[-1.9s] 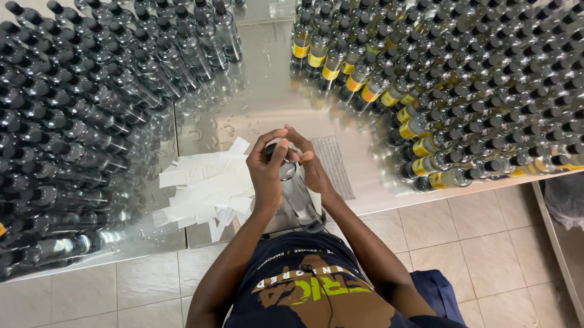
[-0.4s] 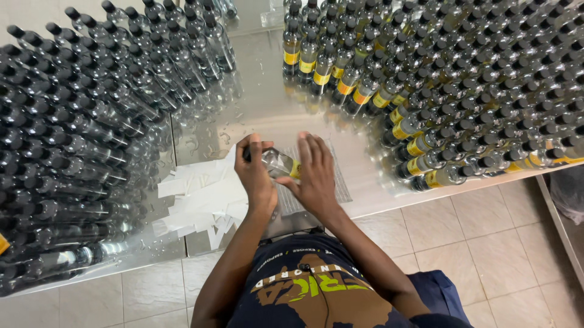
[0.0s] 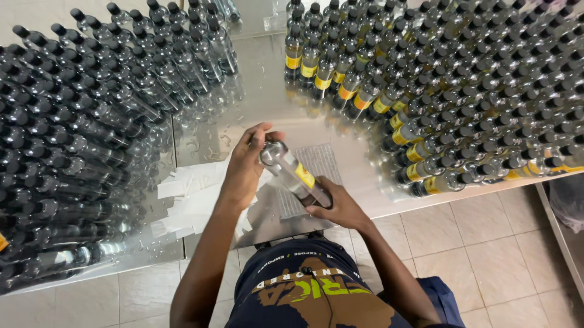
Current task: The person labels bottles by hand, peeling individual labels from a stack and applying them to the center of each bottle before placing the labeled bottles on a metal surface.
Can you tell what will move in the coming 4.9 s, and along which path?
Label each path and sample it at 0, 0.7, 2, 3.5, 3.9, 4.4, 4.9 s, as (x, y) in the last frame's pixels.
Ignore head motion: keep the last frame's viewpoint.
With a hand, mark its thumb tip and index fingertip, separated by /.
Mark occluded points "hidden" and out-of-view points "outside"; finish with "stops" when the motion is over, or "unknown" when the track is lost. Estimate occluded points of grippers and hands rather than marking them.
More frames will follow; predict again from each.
clear bottle with black cap: (295, 175) (280, 174) (285, 178) (353, 156) (370, 139) (379, 116) (379, 116)
left hand: (256, 137)/(269, 131) (264, 146)/(277, 138) (265, 154)/(275, 152) (271, 188)/(260, 176) (223, 220)/(222, 213) (141, 246)/(138, 240) outside
right hand: (307, 219)/(309, 191) (298, 213)/(293, 205) (298, 221)/(296, 189) (331, 184)/(334, 163) (352, 152)/(367, 145) (361, 121)/(385, 114) (261, 173)/(263, 152)

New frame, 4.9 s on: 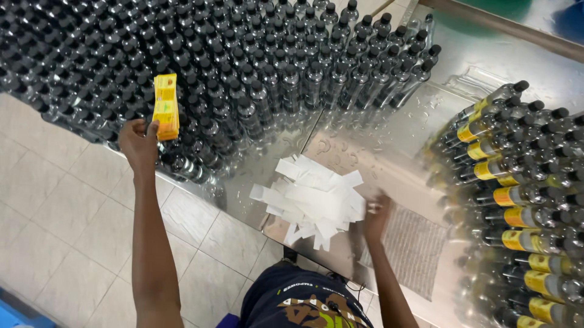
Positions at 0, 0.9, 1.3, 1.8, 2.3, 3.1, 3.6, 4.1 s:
clear bottle with black cap: hidden (322, 154) (405, 237) (412, 249) (420, 250) stops
yellow label: (165, 105) (220, 131) (366, 214) (408, 238) (437, 266) (443, 264) (442, 262) (441, 257)
left hand: (162, 119)/(145, 119) (219, 163)/(216, 161) (354, 238)/(352, 224) (382, 261)/(386, 246) (421, 247)/(419, 243) (428, 259)/(429, 257) (430, 254)/(433, 253) (424, 253)/(427, 249)
right hand: (367, 208)/(384, 192) (319, 158)/(332, 158) (401, 227)/(413, 239) (418, 240)/(427, 241) (443, 256)/(450, 242) (432, 272)/(448, 259) (433, 269)/(445, 259) (452, 264)/(442, 262)

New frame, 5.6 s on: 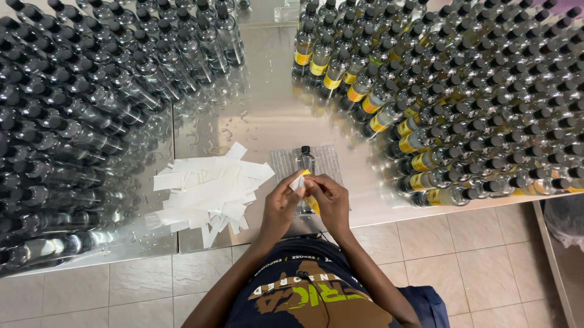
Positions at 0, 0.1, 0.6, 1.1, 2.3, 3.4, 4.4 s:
yellow label: (306, 185) (306, 187) (290, 181) (325, 165) (299, 185) (310, 182) (310, 180)
white label backing strip: hidden hidden (242, 185) (230, 183) hidden hidden hidden
left hand: (303, 196)/(303, 175) (295, 190)/(301, 178) (223, 185)/(224, 183) (241, 190)/(219, 180) (303, 192)/(300, 192) (306, 183)/(301, 187) (309, 178)/(299, 184)
right hand: (308, 186)/(305, 184) (305, 189)/(301, 187) (319, 186)/(314, 185) (334, 175)/(329, 175) (319, 201)/(317, 185) (324, 182)/(322, 182) (315, 177)/(320, 179)

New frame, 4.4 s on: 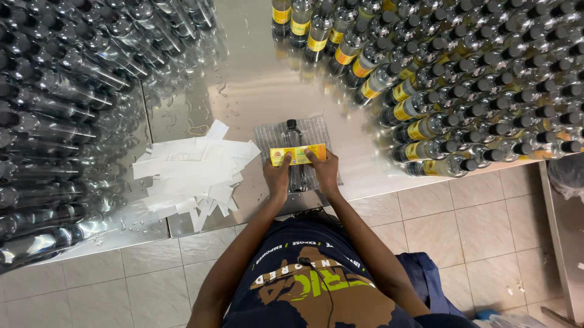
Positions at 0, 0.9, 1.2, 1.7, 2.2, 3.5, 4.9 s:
clear bottle with black cap: (296, 156) (296, 156) (296, 156) (296, 156) (293, 156) (282, 186) (267, 157)
yellow label: (297, 155) (298, 154) (296, 154) (295, 156) (292, 154) hidden (280, 163)
left hand: (295, 154)/(286, 160) (294, 153)/(286, 158) (297, 150)/(286, 154) (301, 162)/(283, 158) (306, 176)/(288, 164) (277, 148)/(285, 136) (244, 130)/(246, 128)
right hand: (301, 153)/(308, 154) (301, 151)/(308, 152) (301, 153)/(307, 153) (299, 157)/(308, 153) (292, 179)/(303, 171) (292, 137)/(277, 125) (259, 190)/(277, 129)

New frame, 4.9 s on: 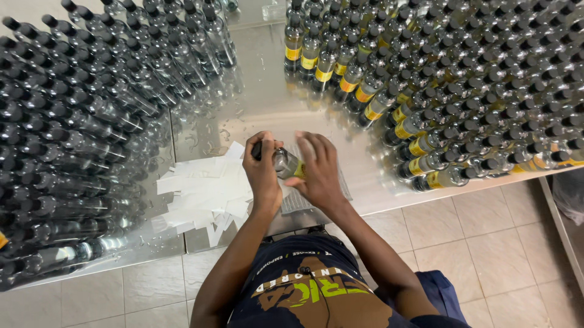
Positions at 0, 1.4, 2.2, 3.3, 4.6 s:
clear bottle with black cap: (288, 166) (270, 170) (274, 171) (293, 166) (387, 128)
yellow label: (300, 169) (280, 171) (276, 174) (297, 170) (383, 130)
left hand: (270, 140)/(271, 140) (237, 148)/(258, 155) (247, 145)/(266, 146) (270, 153)/(266, 134) (235, 203)/(230, 191)
right hand: (282, 192)/(297, 140) (279, 213)/(296, 176) (283, 217)/(289, 177) (302, 201)/(303, 178) (383, 135)/(407, 141)

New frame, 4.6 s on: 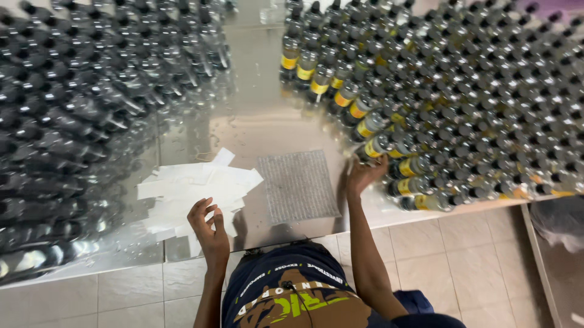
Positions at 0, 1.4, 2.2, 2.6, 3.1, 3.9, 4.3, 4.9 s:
clear bottle with black cap: hidden (71, 156) (291, 182) (295, 190) (291, 190) stops
yellow label: hidden outside outside (229, 181) (283, 185) (295, 203) (283, 206) (277, 212)
left hand: (217, 218)/(212, 206) outside outside (203, 210)/(205, 207) (254, 206)/(255, 202) (277, 207)/(281, 205) (271, 210)/(274, 201) (264, 208)/(266, 200)
right hand: (373, 153)/(396, 160) (57, 168)/(67, 141) (289, 189)/(299, 186) (285, 193)/(302, 193) (312, 178)/(303, 176) (285, 219)/(296, 200) (277, 219)/(285, 197) (269, 222)/(273, 204)

